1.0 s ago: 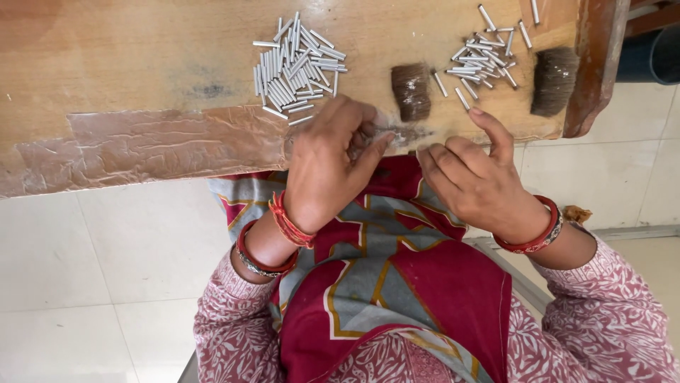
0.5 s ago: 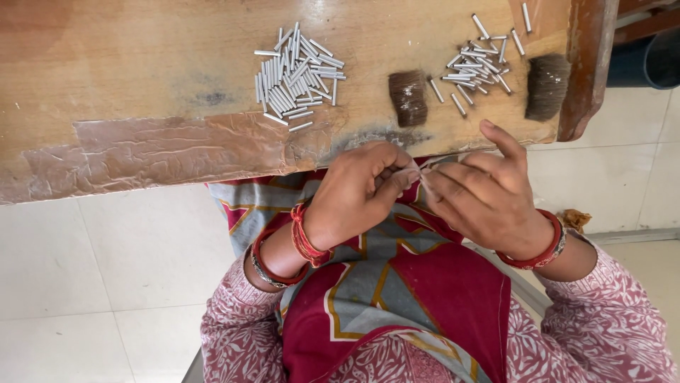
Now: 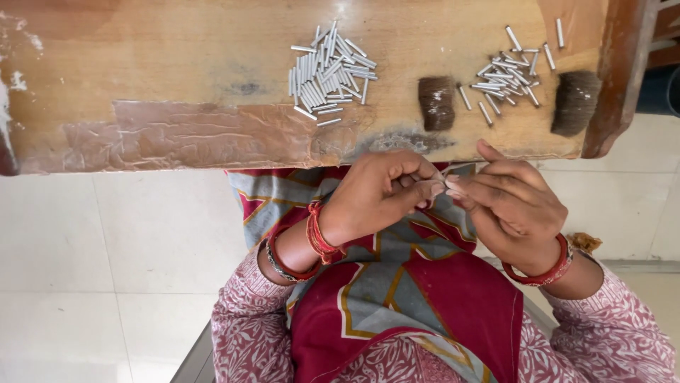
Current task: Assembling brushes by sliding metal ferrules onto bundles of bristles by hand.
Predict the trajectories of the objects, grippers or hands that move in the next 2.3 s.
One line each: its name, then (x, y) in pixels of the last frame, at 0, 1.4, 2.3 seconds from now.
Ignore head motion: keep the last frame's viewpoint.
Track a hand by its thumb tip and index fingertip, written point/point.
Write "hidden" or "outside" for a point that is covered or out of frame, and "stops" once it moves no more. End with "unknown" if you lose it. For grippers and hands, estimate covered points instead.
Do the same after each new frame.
small silver metal ferrule: (440, 183) (449, 197) (444, 182)
small tuft of brown bristles: (448, 188) (458, 204) (460, 191)
left hand: (436, 188)/(436, 189) (436, 190)/(436, 181) (430, 181)/(426, 169)
right hand: (462, 192)/(455, 179) (457, 202)/(461, 193) (448, 203)/(463, 160)

